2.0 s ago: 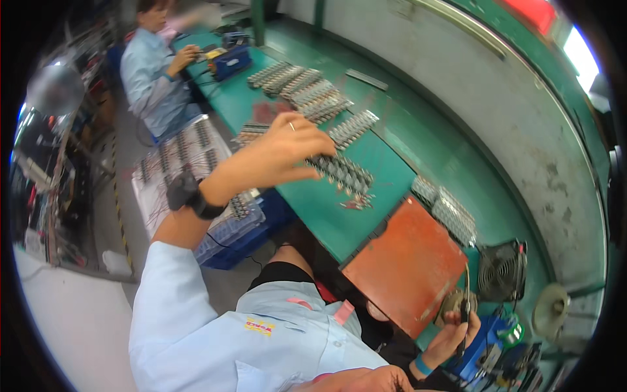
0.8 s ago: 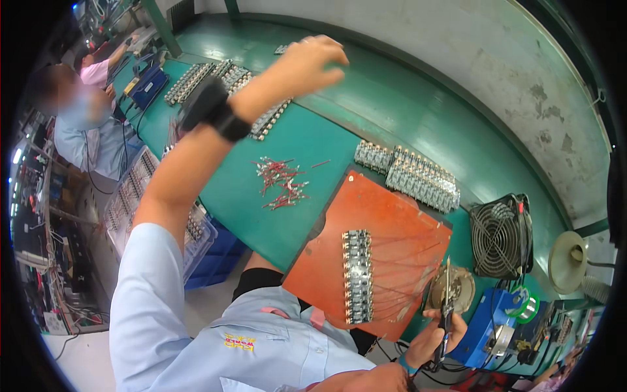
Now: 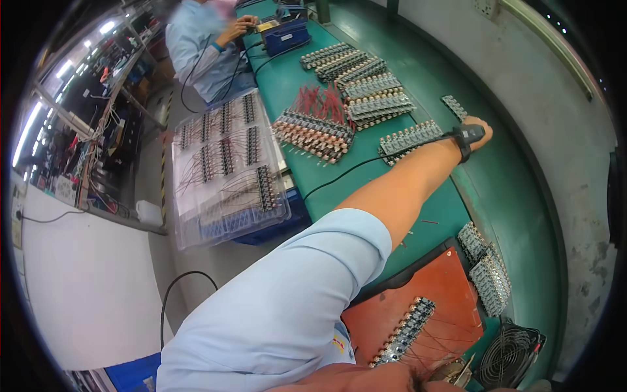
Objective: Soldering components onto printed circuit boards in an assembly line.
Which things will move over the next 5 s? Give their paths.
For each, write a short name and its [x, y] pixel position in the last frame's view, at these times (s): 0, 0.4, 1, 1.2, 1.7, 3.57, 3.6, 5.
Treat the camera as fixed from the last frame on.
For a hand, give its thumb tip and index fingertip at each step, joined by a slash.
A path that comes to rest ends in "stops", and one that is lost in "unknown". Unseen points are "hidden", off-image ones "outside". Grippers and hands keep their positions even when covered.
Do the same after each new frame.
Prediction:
black and blue soldering iron: [460, 374] [442, 391] outside outside outside [457, 372] [457, 370] [446, 376]
circuit board strip without wires: [458, 111] [496, 88] [427, 137] [413, 133] stops
left hand: [482, 140]/[482, 137] [484, 58]/[484, 63] [396, 131]/[395, 116] [395, 136]/[388, 118] [312, 221]/[326, 222] [262, 237]/[263, 235] [254, 240]/[255, 239] [219, 234]/[212, 219]
right hand: [430, 365]/[446, 349] outside outside outside outside [448, 387]/[463, 372] [449, 386]/[463, 371] [439, 390]/[454, 375]

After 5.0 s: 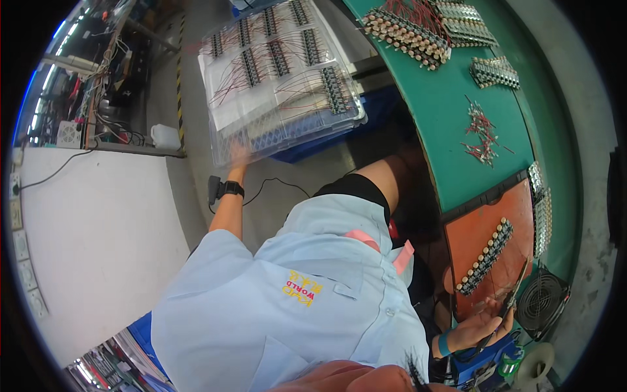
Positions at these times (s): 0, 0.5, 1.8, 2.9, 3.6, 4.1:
black and blue soldering iron: [506, 306] [506, 309] [512, 291] [502, 298] [503, 291] [504, 283]
clear plastic tray of wired boards: [277, 78] [281, 94] [277, 106] [279, 100] [279, 98] [257, 111]
left hand: [254, 148]/[245, 132] [262, 162]/[251, 153] [243, 174]/[233, 166] [256, 192]/[267, 190] [270, 177]/[278, 166] [223, 189]/[229, 171]
right hand: [502, 319]/[511, 306] [504, 318]/[518, 303] [505, 310]/[516, 295] [498, 316]/[508, 300] [496, 310]/[507, 295] [499, 300]/[509, 285]

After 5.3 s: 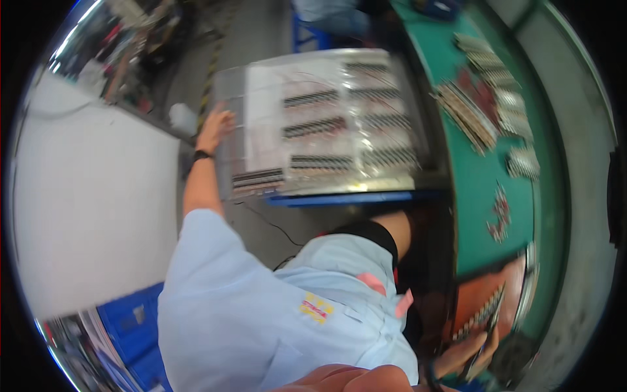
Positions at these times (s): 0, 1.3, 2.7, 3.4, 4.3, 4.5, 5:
black and blue soldering iron: [486, 340] [481, 357] [486, 355] [481, 349] [490, 344] [487, 341] [479, 343]
clear plastic tray of wired boards: [315, 125] [358, 131] stops
short red wire with terminal: hidden hidden [492, 281] hidden [478, 342] [486, 324] [485, 307]
left hand: [226, 112]/[222, 104] [428, 210]/[436, 204] [491, 274]/[490, 269] [499, 246]/[494, 245] [473, 340]/[480, 336] [487, 317]/[490, 315] [482, 302]/[481, 301]
right hand: [486, 335]/[494, 325] [478, 367]/[486, 358] [480, 369]/[484, 362] [472, 350]/[486, 347] [478, 344]/[492, 342] [474, 340]/[488, 337] [466, 343]/[482, 340]

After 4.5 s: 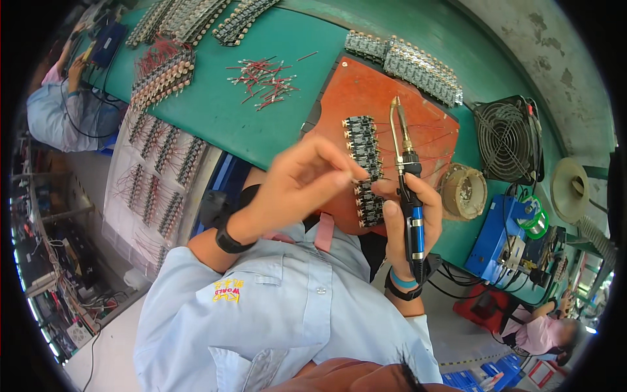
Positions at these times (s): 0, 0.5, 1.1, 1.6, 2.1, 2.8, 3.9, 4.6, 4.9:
black and blue soldering iron: [409, 182] [405, 193] [404, 177] [413, 175] [448, 186] [429, 162] [413, 196] [408, 192] [432, 190]
short red wire with terminal: [357, 182] [344, 158] [369, 188] [367, 186] [351, 130] [376, 164] hidden hidden hidden
left hand: [345, 176]/[345, 169] [330, 164]/[331, 163] [355, 197]/[360, 188] [354, 193]/[358, 184] [337, 139]/[337, 134] [352, 176]/[362, 164] [342, 137]/[341, 131] stops
right hand: [385, 203]/[404, 176] [383, 213]/[403, 186] [386, 194]/[406, 165] [395, 195]/[413, 163] [447, 217]/[460, 183] [430, 194]/[448, 156] [405, 226]/[428, 193] [398, 221]/[420, 186] [419, 221]/[445, 190]

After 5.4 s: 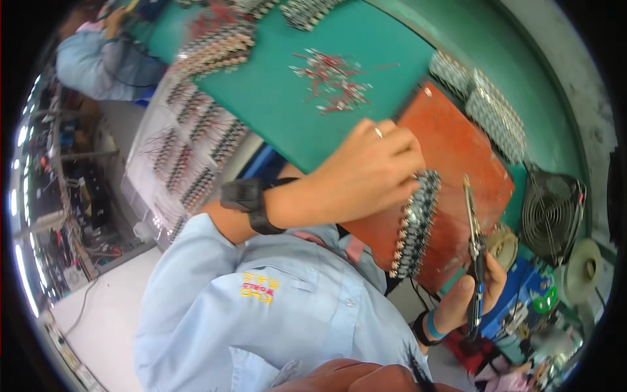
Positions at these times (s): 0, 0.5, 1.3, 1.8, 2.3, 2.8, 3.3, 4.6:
black and blue soldering iron: [476, 257] [472, 259] [461, 244] [462, 240] [463, 236] [470, 264] [451, 256] [474, 264]
short red wire with terminal: hidden [338, 108] [389, 182] [425, 248] [424, 246] hidden hidden [406, 186]
left hand: [409, 180]/[410, 173] [324, 112]/[318, 108] [386, 218]/[390, 214] [406, 244]/[413, 239] [403, 240]/[411, 235] [404, 184]/[405, 181] [405, 184]/[406, 181] [388, 155]/[385, 148]
right hand: [468, 282]/[488, 258] [465, 273]/[485, 251] [436, 262]/[465, 235] [437, 250]/[465, 233] [441, 252]/[471, 231] [457, 296]/[484, 266] [435, 280]/[463, 258] [464, 285]/[483, 263]

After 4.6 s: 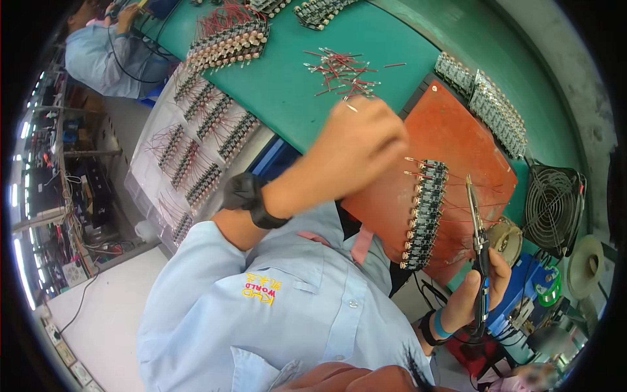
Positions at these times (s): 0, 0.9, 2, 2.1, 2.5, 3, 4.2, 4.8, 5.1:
black and blue soldering iron: [481, 253] [480, 250] [475, 235] [474, 233] [477, 234] [464, 263] [477, 257] stops
short red wire with terminal: hidden [390, 124] [434, 238] [433, 239] [421, 217] hidden hidden [409, 180] [409, 180]
left hand: [395, 145]/[391, 138] [380, 126]/[384, 116] [417, 235]/[425, 229] [416, 236]/[425, 230] [403, 217]/[411, 213] [410, 185]/[413, 182] [412, 182]/[413, 178] [354, 109]/[348, 103] [362, 124]/[366, 117]
right hand: [473, 273]/[490, 252] [466, 271]/[486, 246] [452, 250]/[478, 229] [451, 249]/[476, 227] [456, 252]/[487, 226] [447, 291]/[476, 264] [467, 283]/[490, 260] [471, 272]/[490, 250] [469, 273]/[490, 247]

